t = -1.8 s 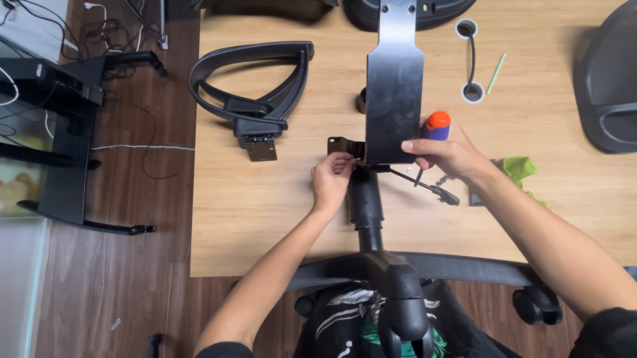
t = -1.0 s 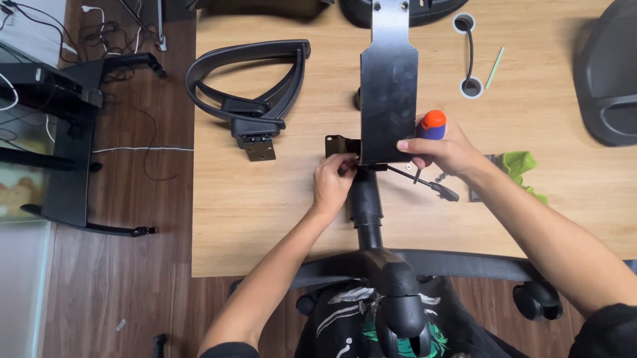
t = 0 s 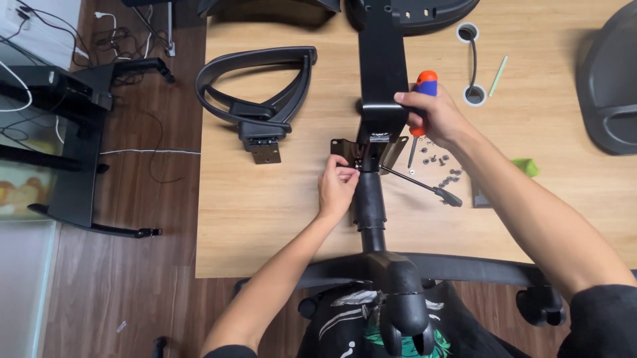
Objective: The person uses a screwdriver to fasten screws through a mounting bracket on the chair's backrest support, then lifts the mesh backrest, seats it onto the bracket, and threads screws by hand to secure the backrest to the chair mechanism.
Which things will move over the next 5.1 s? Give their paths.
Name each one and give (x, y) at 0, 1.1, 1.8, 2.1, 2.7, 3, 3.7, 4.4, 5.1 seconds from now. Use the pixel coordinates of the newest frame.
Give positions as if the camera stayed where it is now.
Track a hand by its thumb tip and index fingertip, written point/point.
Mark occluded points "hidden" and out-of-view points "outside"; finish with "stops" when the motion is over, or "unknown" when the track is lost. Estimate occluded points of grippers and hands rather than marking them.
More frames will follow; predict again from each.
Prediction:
orange and blue screwdriver: (421, 109) (434, 105) (485, 101) (473, 91) (433, 105) (420, 124) (456, 187) stops
black metal backrest support bracket: (383, 80) (382, 76) (385, 72) (380, 67) (379, 78) (377, 53) stops
black mesh chair backrest: (271, 10) (271, 10) (271, 10) (271, 10) (271, 10) (271, 10) (271, 10) (271, 10) outside
left hand: (358, 173)/(346, 162) (352, 172)/(348, 161) (358, 89)/(355, 77) (366, 87)/(366, 77) (332, 81)/(344, 88) (337, 81)/(348, 86) (317, 22)/(316, 19) (291, 35)/(284, 24) (280, 28)/(264, 3)
right hand: (398, 97)/(409, 96) (396, 93)/(403, 90) (415, 78)/(401, 85) (419, 76)/(404, 81) (406, 88)/(399, 93) (399, 118)/(408, 110) (390, 99)/(394, 94) (322, 28)/(326, 18) (335, 39)/(332, 25)

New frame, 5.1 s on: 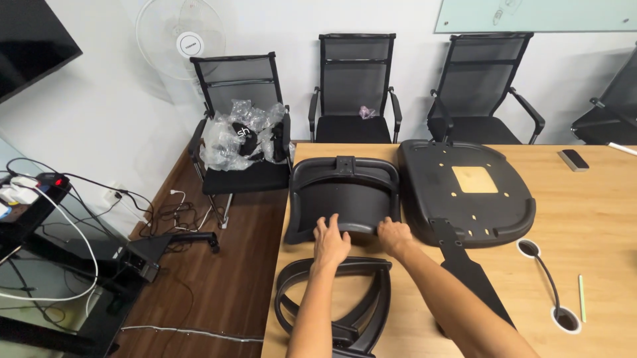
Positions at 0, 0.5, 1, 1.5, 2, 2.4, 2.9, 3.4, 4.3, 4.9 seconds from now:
black metal backrest support bracket: (470, 278) (470, 278) (470, 278) (470, 278) (470, 278) (470, 278) (459, 300) (485, 333) outside outside
black mesh chair backrest: (343, 199) (344, 205) (327, 223) (416, 253) outside outside outside outside outside outside
left hand: (347, 235)/(334, 215) (327, 240)/(313, 214) (279, 238)/(245, 238) (296, 262)/(272, 288) (402, 246)/(366, 231) (424, 197)/(405, 177) (444, 277)/(443, 279) (478, 318)/(469, 301) outside outside
right hand: (389, 240)/(385, 227) (375, 226)/(374, 208) (375, 216)/(369, 205) (495, 212)/(488, 177) outside outside outside outside outside outside

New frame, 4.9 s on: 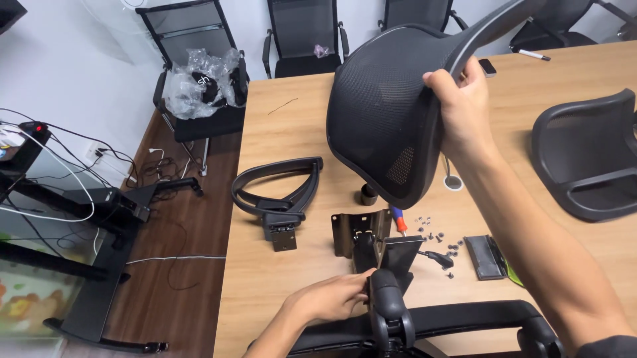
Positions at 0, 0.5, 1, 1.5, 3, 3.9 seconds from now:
black mesh chair backrest: (398, 109) (378, 113) (348, 86) (338, 130) (349, 187) (350, 201)
left hand: (365, 298)/(384, 278) (396, 195)/(366, 139) (376, 171)/(334, 121) (304, 195)/(286, 160) (315, 239)/(311, 237) (340, 233)/(355, 237)
right hand: (431, 74)/(435, 57) (374, 90)/(387, 77) (326, 130)/(337, 103) (314, 149)/(309, 126) (374, 206)/(393, 221) (388, 221)/(394, 231)

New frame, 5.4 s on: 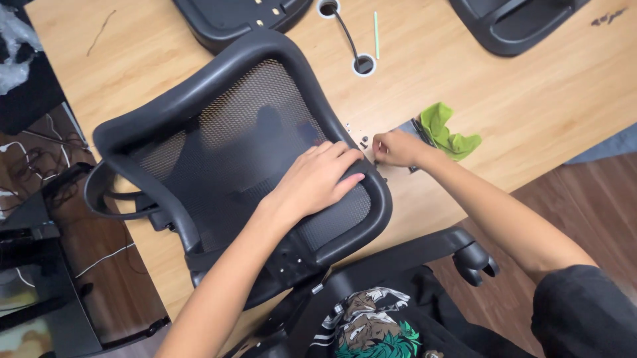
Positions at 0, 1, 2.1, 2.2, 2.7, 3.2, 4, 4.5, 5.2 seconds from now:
black mesh chair backrest: (239, 164) (239, 160) (239, 159) (238, 159) (238, 161) (238, 161) (237, 161) (237, 158) (220, 160)
left hand: (360, 177)/(358, 157) (370, 167)/(368, 152) (340, 166)/(338, 154) (349, 172)/(347, 160) (344, 170)/(345, 158) (344, 171)/(344, 160) (343, 170)/(344, 160) (342, 174)/(342, 162) (281, 185)/(288, 151)
right hand: (377, 153)/(377, 151) (374, 176)/(379, 161) (379, 171)/(379, 166) (380, 171)/(380, 166) (380, 169)/(380, 166) (382, 168)/(383, 166) (373, 162)/(372, 159) (375, 167)/(373, 162) (382, 173)/(379, 168)

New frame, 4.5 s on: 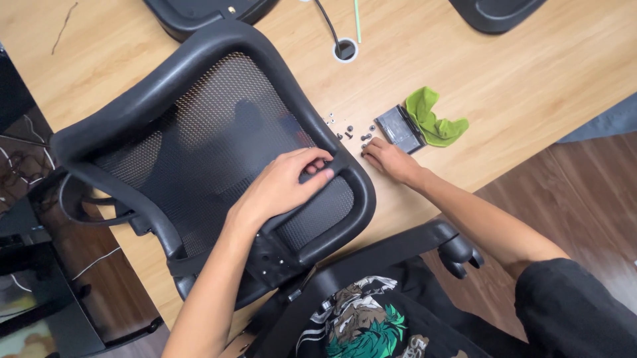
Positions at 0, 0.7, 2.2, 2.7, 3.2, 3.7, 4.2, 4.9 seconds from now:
black mesh chair backrest: (217, 159) (198, 164) (190, 165) stops
small dark screw: hidden (367, 157) (375, 154) (378, 155) (378, 146) (385, 143) hidden hidden
left hand: (329, 171)/(329, 158) (264, 187)/(271, 149) (297, 182)/(297, 155) (298, 192)/(304, 164) (295, 194)/(302, 162) (296, 192)/(303, 163) (296, 193)/(303, 161) (301, 196)/(305, 167)
right hand: (367, 158)/(364, 153) (374, 163)/(371, 158) (376, 161)/(370, 150) (381, 160)/(375, 152) (380, 152)/(375, 146) (393, 137)/(384, 136) (380, 163)/(378, 161) (373, 129)/(374, 142)

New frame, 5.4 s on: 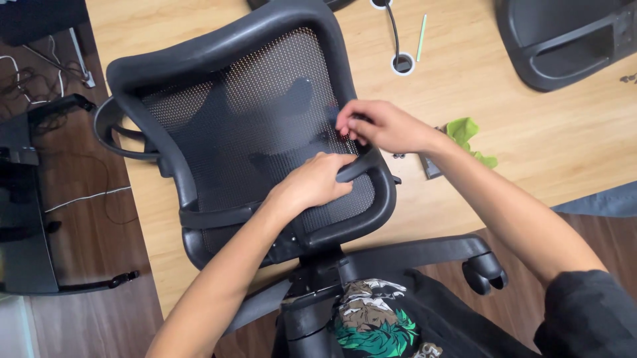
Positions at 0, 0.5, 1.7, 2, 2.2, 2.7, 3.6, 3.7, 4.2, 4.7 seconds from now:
black mesh chair backrest: (257, 134) (254, 136) (252, 130) (252, 128) (268, 133) (266, 138) (230, 128) (219, 135) (239, 156) (253, 148)
small dark screw: hidden hidden (408, 149) (408, 117) (376, 123) (375, 126) (372, 132) (406, 185) (363, 295) (360, 275)
left hand: (349, 185)/(358, 161) (347, 186)/(356, 158) (348, 182)/(357, 158) (348, 182)/(357, 157) (354, 181)/(364, 159) (329, 192)/(319, 178) (291, 235)/(260, 210) (288, 241)/(259, 213) (309, 270)/(261, 235) (319, 262)/(269, 229)
right hand: (349, 123)/(341, 128) (385, 99)/(381, 103) (412, 153)/(411, 147) (412, 117)/(407, 118) (381, 118)/(375, 122) (344, 144)/(345, 146) (387, 143)/(381, 136) (411, 193)/(407, 189) (364, 310)/(374, 304) (360, 286)/(366, 278)

